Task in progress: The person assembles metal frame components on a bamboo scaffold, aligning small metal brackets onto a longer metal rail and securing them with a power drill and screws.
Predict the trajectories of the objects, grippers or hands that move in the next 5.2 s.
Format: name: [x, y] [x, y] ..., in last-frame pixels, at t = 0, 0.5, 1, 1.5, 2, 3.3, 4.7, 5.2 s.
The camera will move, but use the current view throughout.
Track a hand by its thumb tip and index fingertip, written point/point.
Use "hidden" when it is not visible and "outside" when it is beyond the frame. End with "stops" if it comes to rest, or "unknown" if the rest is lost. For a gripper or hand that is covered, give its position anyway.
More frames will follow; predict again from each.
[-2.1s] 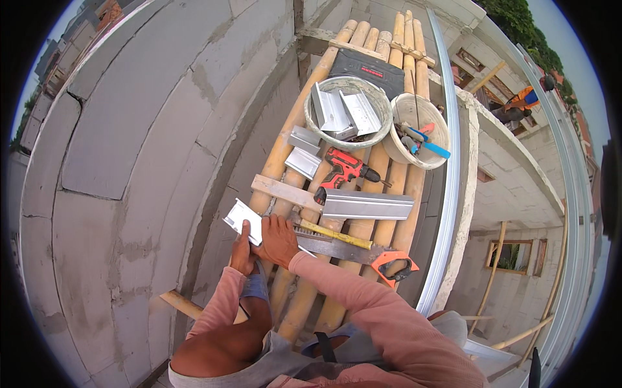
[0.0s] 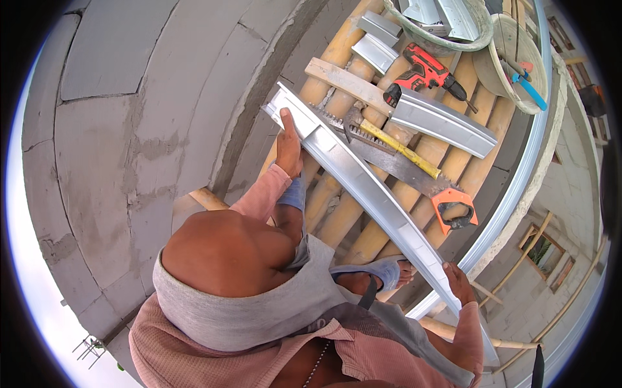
long metal rail: [398, 228] [396, 215] [395, 215] [395, 213] [391, 217] [418, 252] [402, 241] [366, 207]
left hand: [283, 109]/[305, 122] [293, 104]/[301, 136] [293, 107]/[308, 130] [294, 107]/[303, 112] [289, 107]/[301, 111] [286, 99]/[284, 111] [299, 141]/[305, 146] [335, 174]/[334, 168]
right hand: [445, 263]/[443, 269] [449, 261]/[448, 262] [451, 260]/[449, 263] [448, 256]/[445, 259] [446, 252]/[443, 258] [429, 283]/[437, 265] [427, 292]/[447, 275] [375, 236]/[392, 199]

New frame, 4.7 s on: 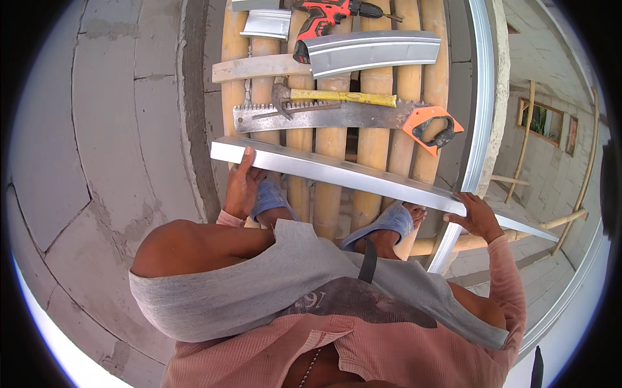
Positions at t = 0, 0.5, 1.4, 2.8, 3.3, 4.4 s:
long metal rail: [394, 186] [340, 174] [415, 188] [447, 203] [442, 200] [409, 190]
left hand: [245, 150]/[256, 148] [294, 159]/[293, 152] [330, 169]/[333, 158] [310, 151]/[313, 144] [327, 167]/[330, 154] [331, 172]/[330, 159]
right hand: [446, 220]/[458, 193] [362, 197]/[360, 152] [337, 194]/[341, 148] [322, 184]/[333, 151] [327, 194]/[339, 148] outside

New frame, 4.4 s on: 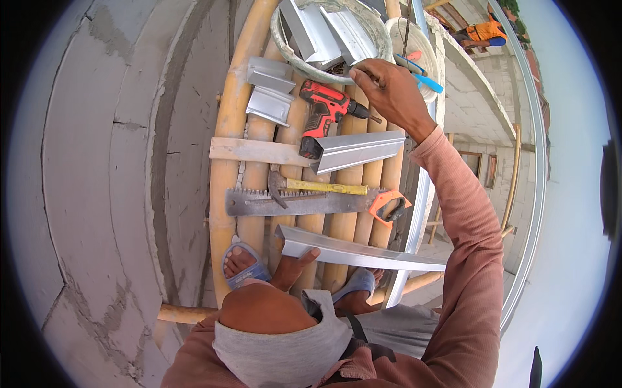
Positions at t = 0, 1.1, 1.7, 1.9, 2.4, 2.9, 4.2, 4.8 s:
pair of short metal channel pieces: [328, 35] [333, 89] [387, 199] [370, 194] stops
white cardboard screw box: hidden [350, 49] [350, 49] [350, 49] [321, 39] [333, 43] [331, 43] hidden
right hand: [353, 76]/[356, 75] [364, 81]/[357, 68] [400, 198]/[397, 189] [383, 197]/[379, 183] [330, 39]/[324, 30] [345, 33]/[348, 37] [341, 18]/[337, 13] [420, 205]/[407, 199]

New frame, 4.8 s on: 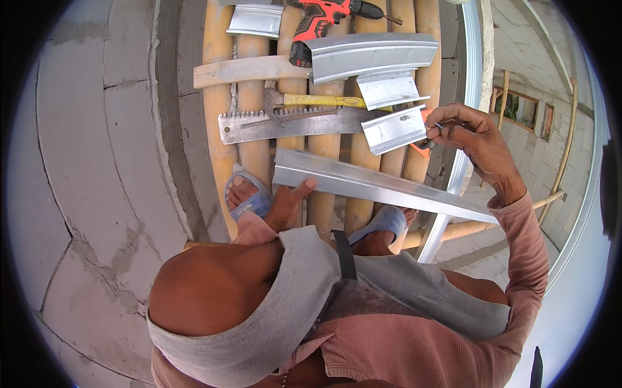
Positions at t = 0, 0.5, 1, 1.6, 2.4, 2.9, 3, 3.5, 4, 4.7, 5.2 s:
long metal rail: [394, 191] [393, 189] [424, 185] [411, 185] [396, 193] [388, 190] [384, 192] [388, 200] [384, 192] [376, 194] [374, 195]
small metal bracket: hidden hidden [306, 162] [288, 169] [297, 175] [306, 171] [304, 170] [297, 171] [308, 176] [292, 170] [292, 172]
small screw: [438, 126] hidden hidden hidden hidden hidden hidden hidden [340, 157] hidden hidden
left hand: [311, 178]/[309, 163] [311, 176]/[305, 159] [306, 137]/[300, 154] [278, 157]/[285, 165] [282, 169]/[280, 160] [291, 169]/[288, 158] [295, 170]/[289, 159] [302, 180]/[296, 167] [301, 174]/[294, 163] [293, 178]/[292, 163] [287, 174]/[289, 159]
right hand: [453, 127]/[435, 116] [426, 173]/[420, 178] [444, 185]/[445, 177] [426, 166]/[427, 164] [433, 174]/[430, 174] [363, 168]/[336, 158] [338, 166]/[315, 156] [335, 176]/[314, 163] [339, 152]/[335, 158] [309, 196]/[306, 160] [308, 193]/[304, 162]

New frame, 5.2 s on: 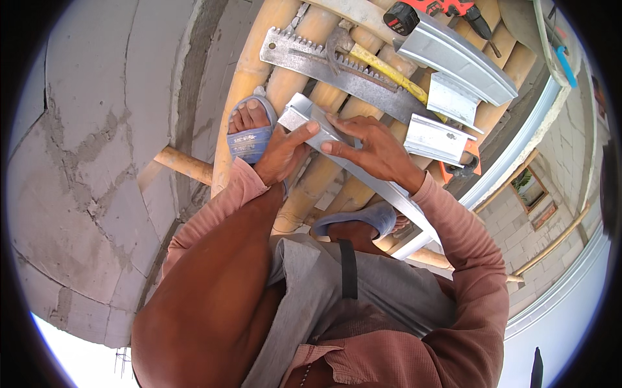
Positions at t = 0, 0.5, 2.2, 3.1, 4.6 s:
long metal rail: [389, 191] [388, 184] [389, 182] [400, 198] [399, 193]
small metal bracket: [319, 124] [322, 119] [335, 136] stops
left hand: [314, 123]/[321, 109] [325, 135]/[322, 116] [328, 141]/[336, 132] [329, 145]/[333, 129] [334, 146]/[337, 138]
right hand: [327, 154]/[335, 120] [332, 148]/[342, 120] [400, 145]/[385, 140] [419, 143]/[412, 129] [493, 42]/[495, 35]

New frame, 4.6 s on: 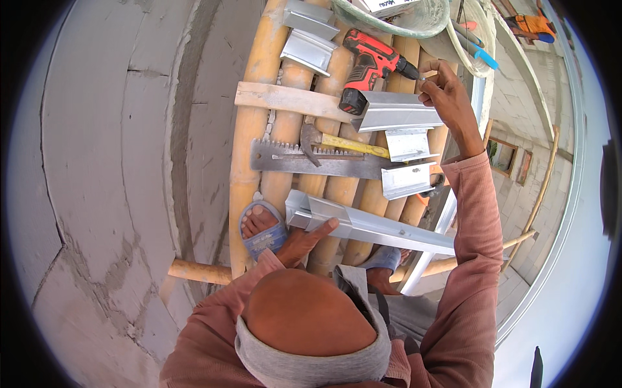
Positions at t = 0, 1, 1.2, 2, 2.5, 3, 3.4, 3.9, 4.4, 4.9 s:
long metal rail: [394, 233] [387, 231] [387, 232] [387, 231] [361, 223] [382, 229] [385, 231] [382, 226] [394, 234] [394, 218]
small metal bracket: [328, 213] [327, 211] [328, 212] [327, 212] [331, 212] [330, 212] [330, 212] [312, 209] [312, 210] [304, 197]
red cordless drill: [369, 61] [369, 61] [369, 61] [369, 61] [371, 58] [355, 72] [339, 134] [364, 200] [460, 258] [417, 267]
small screw: [428, 81] [434, 86] [433, 88] [433, 85] [434, 82] [407, 48] [376, 46] [368, 56] [442, 158] [396, 193]
medium metal channel offcut: [399, 112] [399, 112] [399, 112] [399, 112] [399, 112] [431, 124] [422, 137] stops
left hand: [333, 221]/[329, 211] [334, 219]/[332, 215] [333, 218]/[331, 215] [333, 219]/[329, 213] [332, 216]/[331, 211] [332, 217]/[329, 208] [330, 217]/[326, 208] [327, 218]/[321, 205] [315, 222]/[305, 210] [297, 225]/[286, 214]
right hand: [421, 82]/[421, 74] [434, 87]/[431, 81] [434, 87]/[429, 80] [367, 59]/[397, 60] [352, 67]/[397, 48] [356, 99]/[389, 53] [357, 171]/[370, 104] [376, 234]/[387, 150] [433, 285]/[461, 222] [402, 273]/[414, 242]

